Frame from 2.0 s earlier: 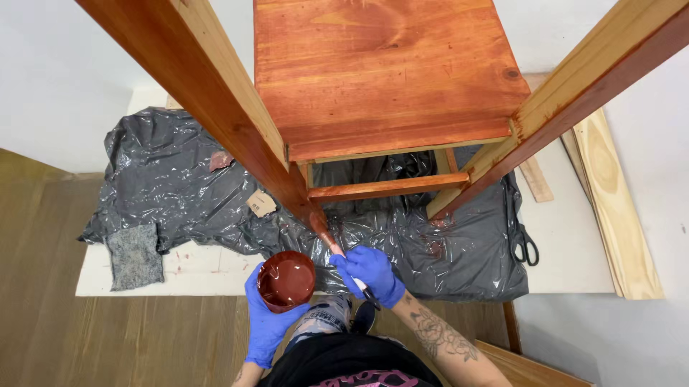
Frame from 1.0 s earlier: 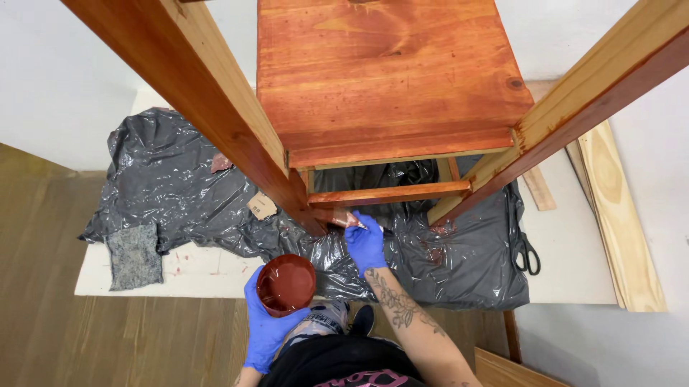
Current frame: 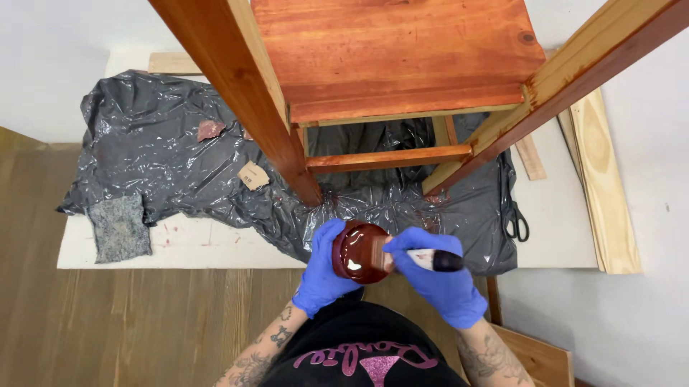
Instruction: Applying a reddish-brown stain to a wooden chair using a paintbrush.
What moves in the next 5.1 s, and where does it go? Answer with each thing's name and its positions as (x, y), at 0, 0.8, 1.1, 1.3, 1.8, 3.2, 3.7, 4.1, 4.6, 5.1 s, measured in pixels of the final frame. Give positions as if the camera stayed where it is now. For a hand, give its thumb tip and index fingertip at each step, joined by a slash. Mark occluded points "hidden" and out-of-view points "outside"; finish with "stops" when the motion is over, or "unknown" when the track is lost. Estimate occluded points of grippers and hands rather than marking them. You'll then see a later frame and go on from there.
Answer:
small round container of reddish-brown stain: (361, 253) (366, 257) (360, 248) (355, 243) (334, 240) (283, 253) (283, 258) (283, 254) (277, 257) (277, 256)
paintbrush with white and black handle: (401, 257) (401, 249) (416, 237) (409, 239) (395, 222) (367, 195) (345, 194) (356, 187) (347, 188) (345, 191)
left hand: (370, 280)/(344, 225) (376, 294)/(344, 227) (373, 285)/(337, 223) (370, 278)/(333, 219) (348, 268)/(312, 221) (307, 279)/(262, 236) (308, 283)/(262, 242) (307, 280)/(262, 236) (303, 281)/(255, 240) (302, 282)/(254, 239)
right hand: (389, 250)/(389, 255) (392, 240)/(394, 246) (424, 221)/(427, 230) (431, 226)/(415, 230) (409, 221)/(404, 226) (369, 189)/(370, 191) (339, 190)/(342, 196) (358, 187)/(357, 188) (360, 180)/(346, 184) (345, 198)/(343, 183)

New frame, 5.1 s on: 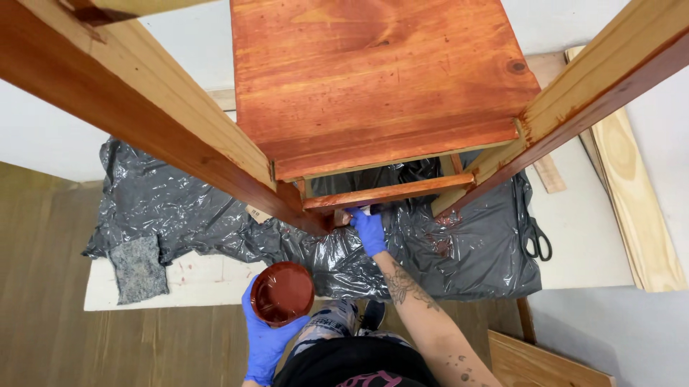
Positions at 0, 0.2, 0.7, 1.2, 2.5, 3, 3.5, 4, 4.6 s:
small round container of reddish-brown stain: (282, 293) (281, 292) (278, 291) (277, 290) (264, 274) (266, 276) (267, 275) (267, 273) (278, 288)
paintbrush with white and black handle: (352, 214) (354, 209) (349, 215) (357, 218) hidden hidden hidden hidden (351, 242)
left hand: (309, 318)/(258, 277) (307, 318)/(258, 278) (306, 315)/(257, 276) (304, 316)/(254, 276) (293, 295)/(245, 264) (294, 298)/(247, 267) (294, 297)/(247, 267) (295, 295)/(248, 263) (304, 310)/(257, 278)
right hand: (353, 221)/(349, 205) (363, 196)/(354, 200) (357, 209)/(357, 214) (355, 212)/(354, 217) (374, 160)/(367, 165) (387, 185)/(380, 193) (364, 179)/(358, 188) (373, 198)/(363, 204) (345, 237)/(340, 241)

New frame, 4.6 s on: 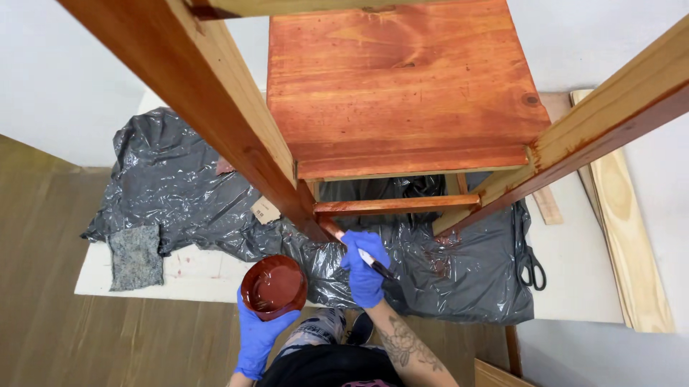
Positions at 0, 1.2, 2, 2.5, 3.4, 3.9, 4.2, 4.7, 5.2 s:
small round container of reddish-brown stain: (273, 287) (282, 300) (290, 297) (286, 302) (285, 299) (296, 308) (296, 313) (290, 312) (284, 312)
paintbrush with white and black handle: (353, 247) (381, 286) (476, 268) (436, 277) (433, 211) (388, 219) (348, 217) (342, 243) (374, 201)
left hand: (298, 313)/(254, 275) (305, 327)/(265, 286) (313, 327)/(273, 283) (311, 331)/(267, 289) (308, 326)/(266, 285) (319, 337)/(280, 289) (317, 346)/(278, 296) (314, 343)/(274, 295) (310, 342)/(267, 298)
right hand: (348, 242)/(342, 246) (376, 297)/(373, 289) (467, 273)/(465, 265) (428, 275)/(425, 275) (431, 198)/(425, 197) (389, 215)/(378, 202) (343, 212)/(334, 203) (337, 249)/(326, 244) (389, 199)/(376, 189)

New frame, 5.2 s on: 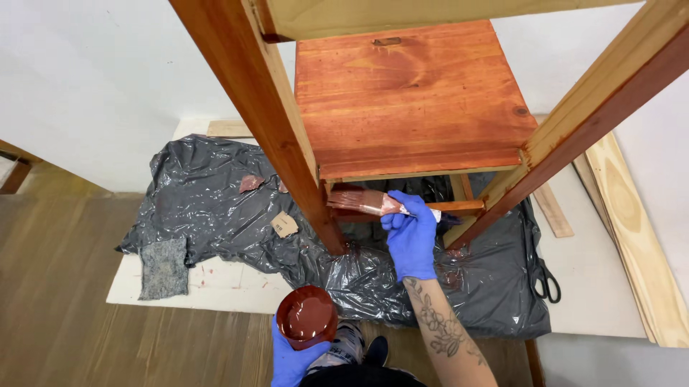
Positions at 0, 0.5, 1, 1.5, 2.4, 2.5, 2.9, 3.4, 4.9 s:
small round container of reddish-brown stain: (306, 317) (311, 309) (313, 309) (311, 301) (319, 292) (317, 292) (319, 289) (330, 289) (336, 290)
paintbrush with white and black handle: (392, 205) (390, 217) (348, 232) (352, 223) (365, 186) (357, 191) (382, 205) (382, 155) (479, 179)
left hand: (331, 347)/(290, 304) (333, 337)/(295, 296) (336, 335)/(294, 297) (333, 327)/(294, 289) (340, 319)/(301, 281) (337, 318)/(299, 281) (340, 315)/(303, 277) (350, 316)/(312, 270) (354, 320)/(318, 271)
right hand: (405, 202)/(394, 194) (395, 214)/(390, 208) (343, 246)/(337, 227) (350, 231)/(340, 230) (356, 179)/(348, 175) (352, 189)/(338, 182) (373, 198)/(373, 209) (384, 148)/(371, 150) (469, 173)/(456, 167)

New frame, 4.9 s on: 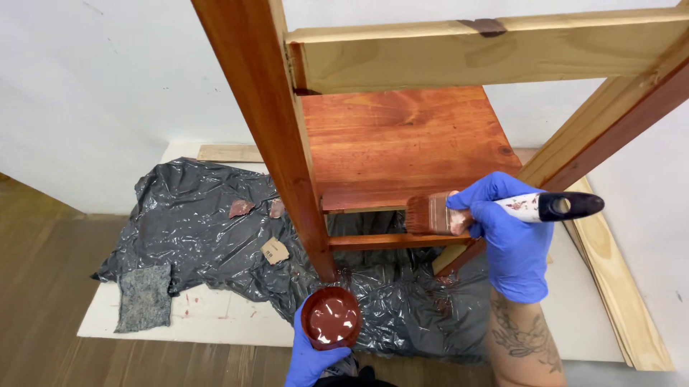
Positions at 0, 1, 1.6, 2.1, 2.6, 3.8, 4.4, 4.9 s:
small round container of reddish-brown stain: (331, 318) (330, 322) (325, 325) (335, 324) (354, 316) (407, 339) (403, 333) (400, 334)
paintbrush with white and black handle: (479, 212) (401, 295) (436, 265) (416, 262) (520, 298) (410, 329) stops
left hand: (349, 350)/(312, 299) (349, 354)/(311, 301) (346, 356)/(306, 304) (354, 355)/(316, 304) (370, 351)/(339, 291) (416, 379)/(386, 297) (415, 370)/(382, 298) (415, 369)/(382, 297)
right hand: (470, 206)/(458, 200) (396, 308)/(395, 290) (443, 257)/(417, 272) (423, 250)/(421, 271) (529, 283)/(525, 286) (399, 318)/(413, 323) (410, 313)/(429, 326) (408, 312)/(423, 323)

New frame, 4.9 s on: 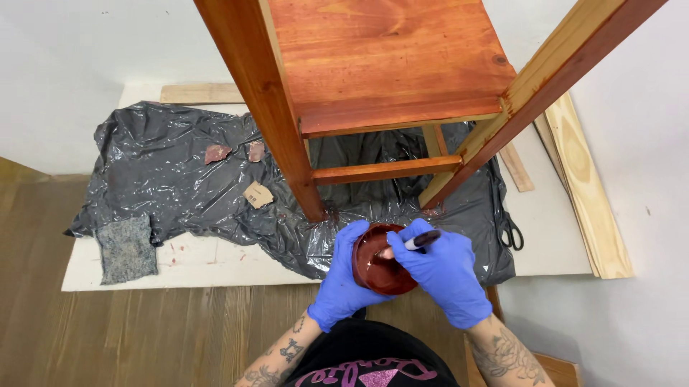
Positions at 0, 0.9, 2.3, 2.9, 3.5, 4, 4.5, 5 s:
small round container of reddish-brown stain: (384, 259) (374, 248) (333, 246) (341, 249) (339, 251) (340, 251) stops
paintbrush with white and black handle: (397, 249) (458, 249) (379, 194) (491, 183) (475, 180) (484, 183) (493, 177) (485, 178)
left hand: (399, 289)/(365, 226) (385, 283)/(350, 220) (351, 274)/(309, 224) (355, 279)/(321, 226) (358, 279)/(319, 228) (359, 279)/(320, 227) stops
right hand: (392, 237)/(407, 247) (459, 232)/(446, 240) (384, 190)/(374, 184) (496, 182)/(500, 175) (471, 179)/(469, 175) (488, 173)/(476, 170) (484, 173)/(479, 174) (477, 170)/(470, 171)

